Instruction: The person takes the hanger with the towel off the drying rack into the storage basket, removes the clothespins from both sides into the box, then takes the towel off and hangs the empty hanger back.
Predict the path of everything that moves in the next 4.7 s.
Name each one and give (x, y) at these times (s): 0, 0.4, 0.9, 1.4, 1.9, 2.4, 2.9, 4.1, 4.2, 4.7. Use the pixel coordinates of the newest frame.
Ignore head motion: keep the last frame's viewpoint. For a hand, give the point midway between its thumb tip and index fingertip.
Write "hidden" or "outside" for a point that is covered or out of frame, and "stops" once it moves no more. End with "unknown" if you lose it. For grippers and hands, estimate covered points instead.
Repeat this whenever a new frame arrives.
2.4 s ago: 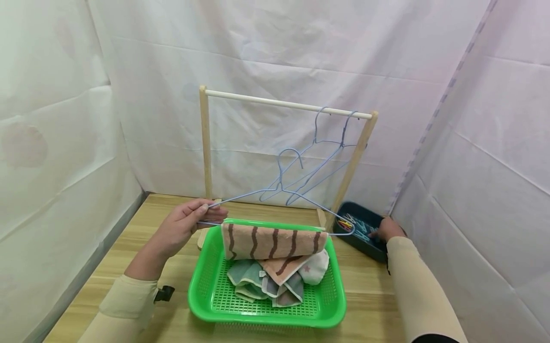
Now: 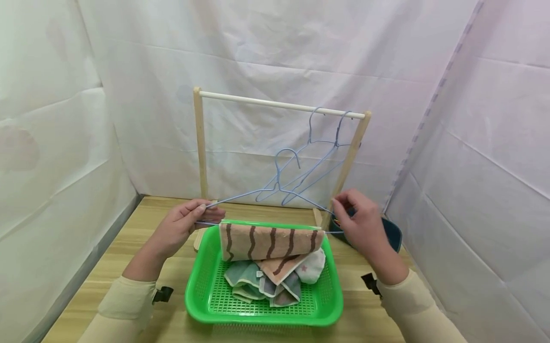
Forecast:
right hand: (335, 203) (293, 225) (272, 233) (264, 235) (264, 238) (263, 234) (262, 228) (265, 217) (266, 216) (268, 210)

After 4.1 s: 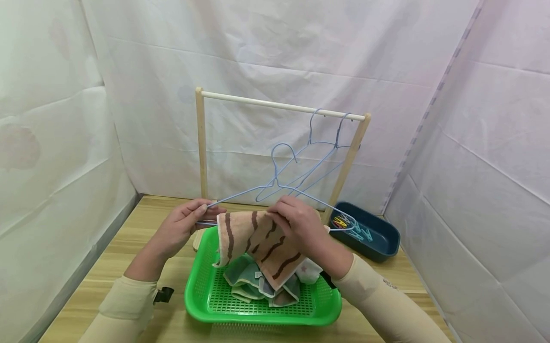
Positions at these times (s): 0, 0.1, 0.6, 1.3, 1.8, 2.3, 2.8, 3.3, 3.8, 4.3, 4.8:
tan towel with brown stripes: (265, 242) (265, 241) (267, 239) (271, 237) (274, 234) (274, 230) (276, 226) (275, 224) (274, 224) (273, 232) (272, 232)
right hand: (266, 217) (267, 215) (269, 210) (274, 201) (278, 198) (282, 192) (287, 188) (292, 185) stops

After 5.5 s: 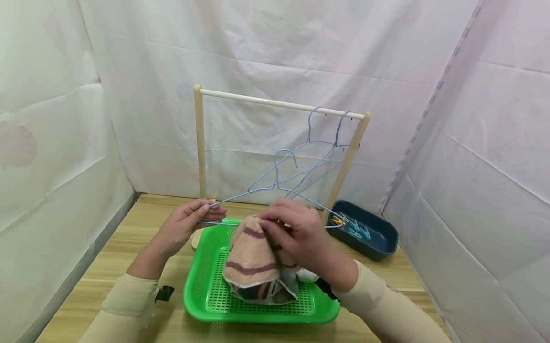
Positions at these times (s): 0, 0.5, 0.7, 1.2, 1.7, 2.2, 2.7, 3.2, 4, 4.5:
blue wire hanger: (278, 188) (277, 187) (276, 185) (276, 186) (276, 185) (275, 185) (273, 183) (256, 166) (215, 129) (207, 109)
tan towel with brown stripes: (255, 259) (241, 264) (236, 271) (238, 284) (245, 287) (245, 287) (244, 287) (246, 283) stops
left hand: (213, 208) (212, 208) (213, 208) (212, 208) (212, 209) (211, 209) (208, 208) (192, 198) (148, 171) (149, 155)
right hand: (257, 222) (238, 245) (232, 255) (227, 264) (229, 266) (232, 271) (230, 270) (247, 261) (261, 260) (262, 262)

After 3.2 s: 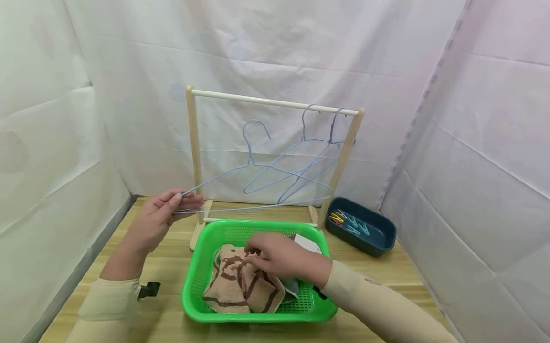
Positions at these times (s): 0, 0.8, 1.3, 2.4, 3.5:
blue wire hanger: (251, 165) (208, 130) (200, 110) (248, 115) (257, 133)
left hand: (187, 198) (142, 173) (142, 157) (189, 146) (202, 160)
right hand: (244, 260) (258, 258) stops

